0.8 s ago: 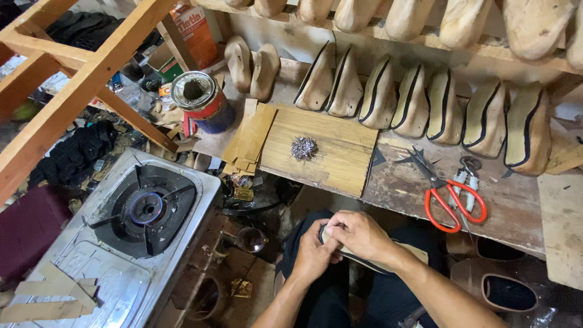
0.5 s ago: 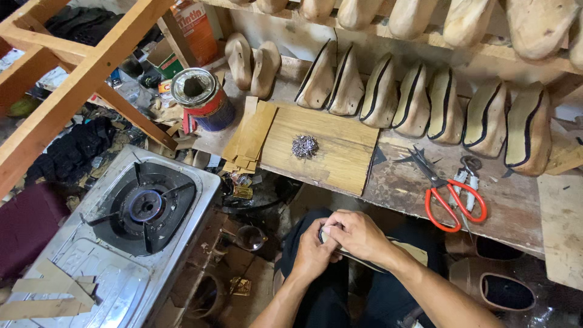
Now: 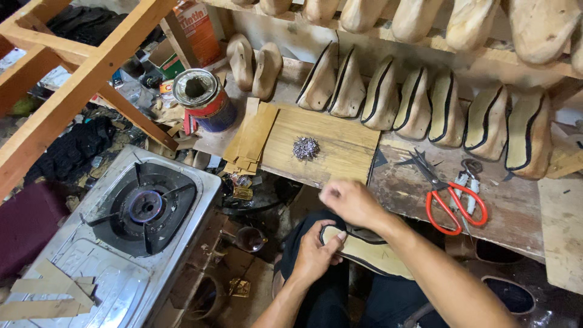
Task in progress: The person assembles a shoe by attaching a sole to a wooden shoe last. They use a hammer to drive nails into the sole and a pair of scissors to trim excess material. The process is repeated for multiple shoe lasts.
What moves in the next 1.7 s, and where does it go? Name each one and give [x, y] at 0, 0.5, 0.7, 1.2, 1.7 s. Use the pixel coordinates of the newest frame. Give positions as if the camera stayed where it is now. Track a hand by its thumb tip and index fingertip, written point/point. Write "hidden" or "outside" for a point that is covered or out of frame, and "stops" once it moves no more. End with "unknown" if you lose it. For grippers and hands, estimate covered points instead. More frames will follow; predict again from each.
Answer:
clump of small metal nails: [306, 148] [306, 148] [306, 148] [303, 150] [334, 151]
right hand: [323, 196]/[323, 194] [324, 158]/[323, 149] [315, 156]/[313, 145] [315, 150]/[314, 152] [327, 152]/[327, 153]

